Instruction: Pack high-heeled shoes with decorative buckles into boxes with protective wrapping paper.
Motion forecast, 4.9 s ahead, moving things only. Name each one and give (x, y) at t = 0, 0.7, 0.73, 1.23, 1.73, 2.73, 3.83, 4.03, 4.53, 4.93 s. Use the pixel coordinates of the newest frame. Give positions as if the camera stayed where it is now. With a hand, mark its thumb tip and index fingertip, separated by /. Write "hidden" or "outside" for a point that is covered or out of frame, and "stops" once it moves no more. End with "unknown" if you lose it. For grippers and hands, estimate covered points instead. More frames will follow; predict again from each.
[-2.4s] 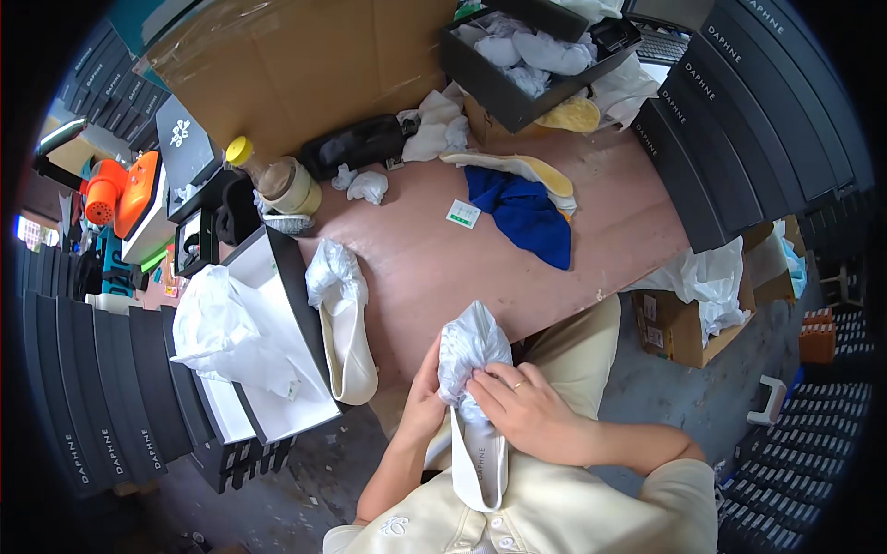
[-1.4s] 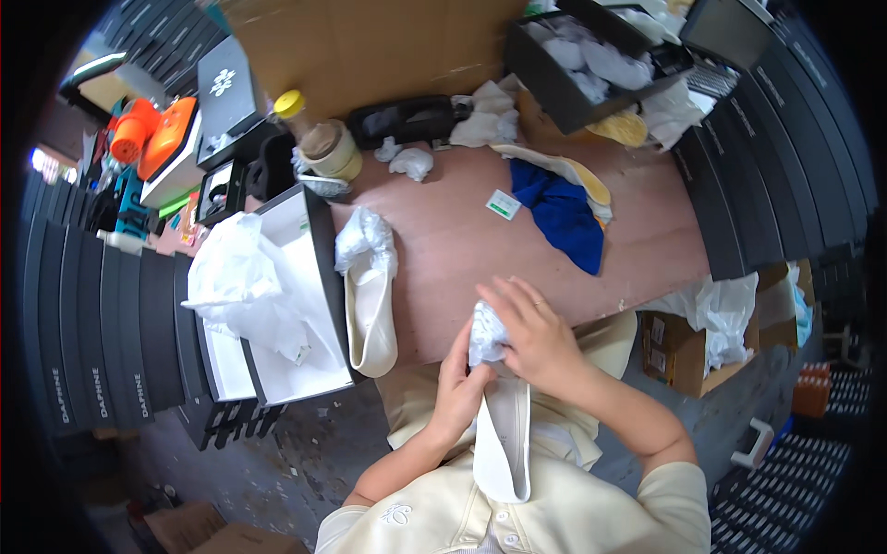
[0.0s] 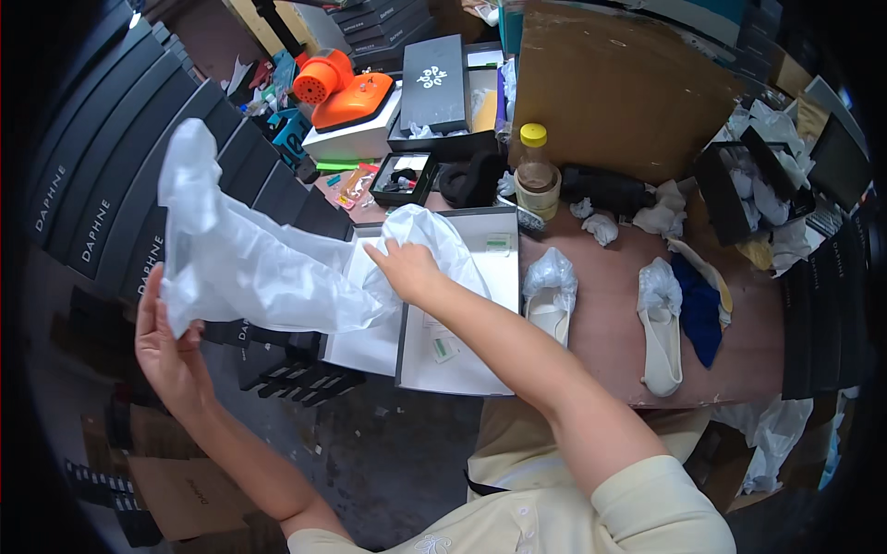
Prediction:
cream high-heeled shoe: (550, 298) (550, 298) (551, 311) (608, 356) (647, 362) hidden hidden hidden hidden hidden
white fabric shoe bag: (249, 256) (367, 209) (382, 204) (462, 178) (565, 270) (514, 309) (476, 302) (422, 322) (438, 343) (438, 343)
white fabric shoe bag: (432, 249) (649, 220) (649, 220) (649, 220) (649, 220) (649, 220) (649, 220) (649, 220) (649, 220) (649, 228)
left hand: (167, 310)/(159, 272) (267, 177)/(271, 157) (285, 158)/(287, 138) (387, 104)/(381, 76) (556, 188)/(540, 181) (599, 440)/(624, 412) (454, 372)/(425, 332) (446, 403)/(419, 372) (440, 389)/(431, 366) (617, 270)/(594, 186)
right hand: (395, 271)/(375, 246) (546, 373)/(572, 323) (526, 378)/(549, 331) (665, 389)/(642, 373) (712, 396)/(678, 378) (590, 366)/(579, 340) (432, 364)/(438, 318) (434, 359)/(457, 334) (622, 249)/(645, 223) (611, 286)/(611, 258)

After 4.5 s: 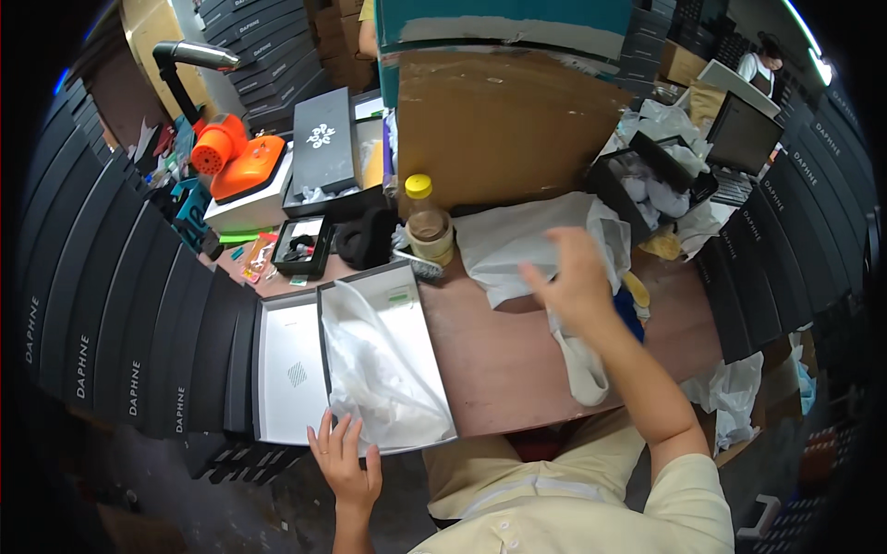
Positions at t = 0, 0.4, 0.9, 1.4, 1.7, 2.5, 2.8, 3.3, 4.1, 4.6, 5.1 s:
cream high-heeled shoe: (582, 363) (582, 363) (589, 349) (627, 428) (620, 412) hidden hidden hidden hidden hidden hidden
white fabric shoe bag: (527, 247) (547, 255) (479, 269) (575, 349) (580, 352) (547, 401) (582, 375) (592, 439) (403, 332) (400, 348) (397, 343)
dark shoebox lid with logo: (292, 370) (292, 370) (292, 370) (292, 370) (292, 370) (292, 370) (292, 370) (292, 370) (292, 370) (297, 370) (292, 346)
left hand: (377, 444)/(364, 424) (523, 303)/(487, 228) (480, 174)/(497, 158) (610, 319)/(595, 318) (607, 403)/(613, 391) (667, 272)/(657, 330) (560, 336)/(577, 340) (608, 425)/(617, 406) (395, 376)/(367, 334) (344, 441)/(333, 425) (281, 514)/(289, 482)
right hand: (527, 279)/(547, 250) (521, 317)/(516, 291) (598, 406)/(600, 381) (682, 447)/(656, 430) (650, 418)/(617, 397) (527, 393)/(552, 320) (608, 362)/(636, 326) (589, 437)/(612, 395) (352, 310)/(360, 280) (374, 368)/(365, 328) (438, 384)/(444, 300)

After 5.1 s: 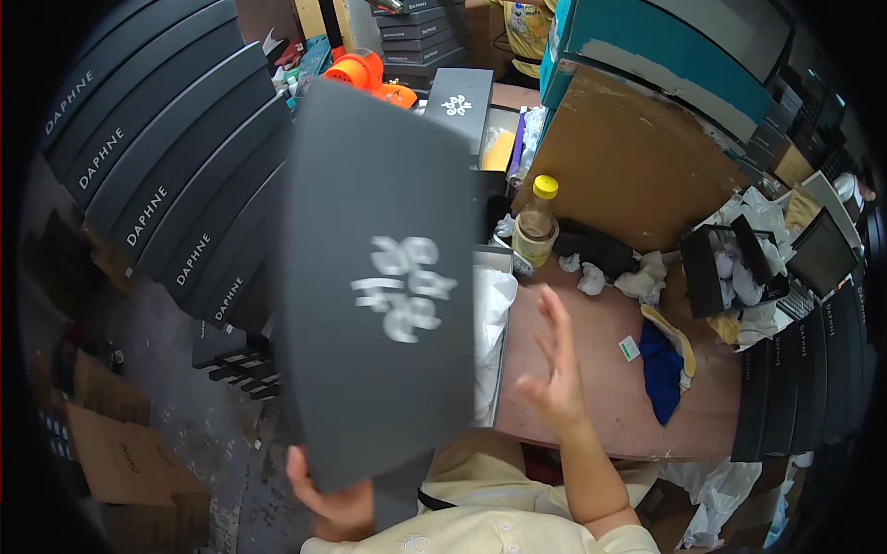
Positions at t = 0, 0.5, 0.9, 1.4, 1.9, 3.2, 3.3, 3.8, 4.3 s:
dark shoebox with white interior: (489, 339) (438, 331) (450, 343) (453, 332) (469, 350) hidden hidden (707, 402) (707, 402)
dark shoebox lid with logo: (381, 284) (512, 342) (448, 328) (451, 324) (474, 344) hidden hidden (744, 401) (744, 401)
left hand: (293, 442)/(319, 414) (408, 361)/(395, 319) (387, 328)/(399, 330) (382, 318)/(374, 343) (420, 351)/(435, 341) unknown
right hand: (517, 369)/(545, 296) (552, 336)/(521, 330) (497, 315)/(508, 306) (494, 303)/(509, 297) (519, 332)/(529, 313) (745, 383)/(773, 375) (704, 359)/(734, 341) (510, 401)/(524, 330) (556, 397)/(568, 362)

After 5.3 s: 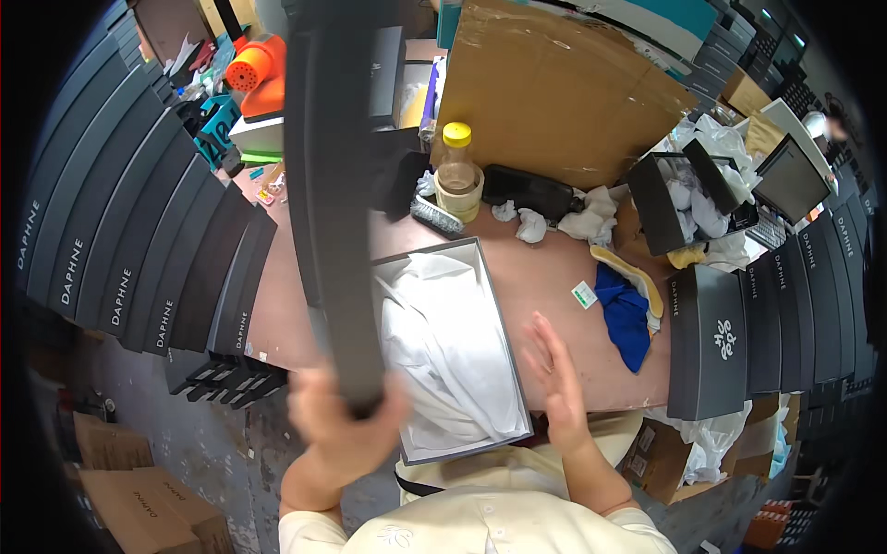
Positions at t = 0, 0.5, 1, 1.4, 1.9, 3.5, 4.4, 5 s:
dark shoebox lid with logo: (337, 208) (239, 264) (243, 284) (257, 283) (260, 273) (276, 281) stops
white fabric shoe bag: (457, 339) (457, 339) (469, 345) (454, 297) (515, 320) (437, 341) (544, 327) (556, 359)
left hand: (385, 382)/(346, 362) (215, 315)/(202, 272) (203, 307)/(196, 280) (333, 349)/(305, 299) (225, 280)/(204, 264) (325, 314)/(358, 277) (539, 351)/(524, 349) (548, 360)/(528, 286)
right hand: (543, 402)/(537, 324) (514, 338)/(511, 317) (421, 301)/(447, 272) (454, 290)/(470, 225) (600, 296)/(587, 251) (588, 455)/(587, 405) (543, 416)/(571, 370) (577, 431)/(577, 371)

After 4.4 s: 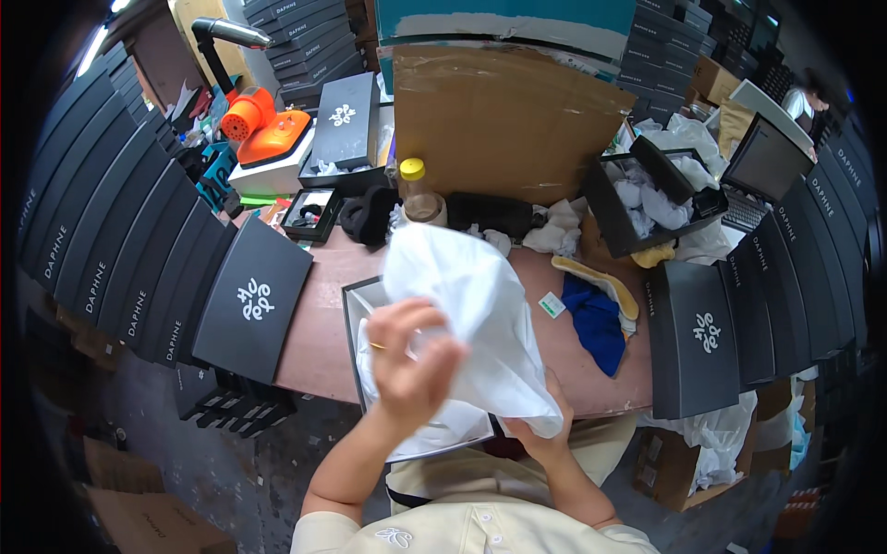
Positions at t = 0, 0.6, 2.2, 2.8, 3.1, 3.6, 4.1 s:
cream high-heeled shoe: hidden hidden (345, 299) (264, 308) (249, 268) (304, 263) (562, 294)
white fabric shoe bag: (471, 325) (491, 356) (435, 336) (340, 286) (568, 199) (427, 303) (375, 301)
left hand: (468, 347)/(454, 346) (476, 354)/(463, 293) (368, 334)/(345, 266) (236, 309)/(275, 279) (197, 332)/(230, 299) (228, 330)/(262, 294) (481, 341)/(471, 270)
right hand: (501, 417)/(525, 371) (536, 431)/(537, 374) (540, 320)/(524, 315) (416, 402)/(414, 390) (619, 273)/(611, 251) (438, 381)/(429, 362) (614, 360)/(611, 309)

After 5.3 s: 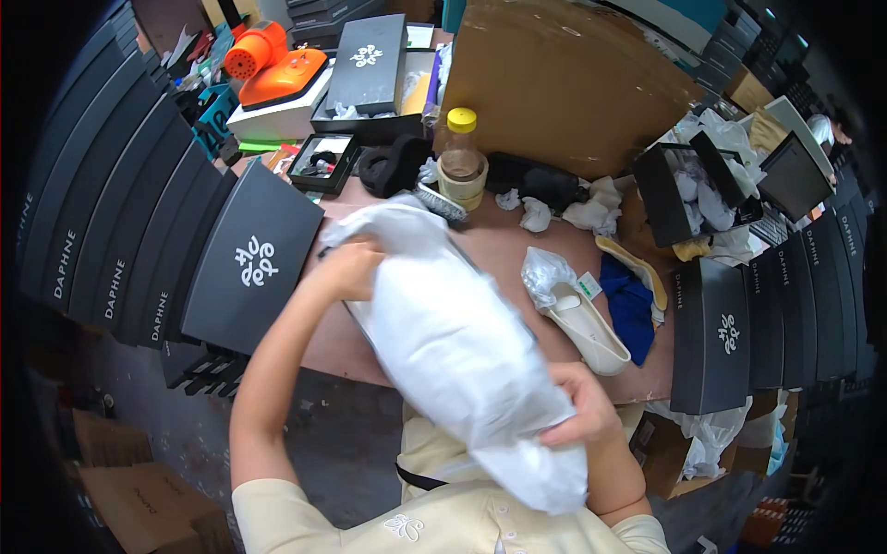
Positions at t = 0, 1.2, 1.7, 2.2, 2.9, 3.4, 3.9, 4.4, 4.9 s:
dark shoebox with white interior: (381, 298) (381, 298) (381, 298) (381, 298) (400, 288) (332, 275) stops
cream high-heeled shoe: hidden hidden (539, 296) (539, 298) (280, 368) (326, 400) (518, 331) (502, 347) (501, 364)
white fabric shoe bag: (381, 224) (338, 203) stops
white fabric shoe bag: (464, 360) (589, 327) (604, 373) (644, 332) (322, 270) stops
left hand: (379, 286)/(391, 261) (547, 404)/(539, 407) (552, 368)/(563, 318) (461, 301)/(498, 283) (215, 401)/(233, 350) (236, 408)/(268, 343) (447, 330)/(429, 309) (527, 383)/(470, 342) (529, 398)/(471, 347)
right hand: (536, 435)/(511, 390) (622, 422)/(629, 383) (668, 446)/(658, 393) (687, 405)/(681, 371) (431, 353)/(429, 317) (377, 340)/(364, 316) (525, 400)/(547, 359) (495, 316)/(503, 306) (522, 320)/(516, 298)

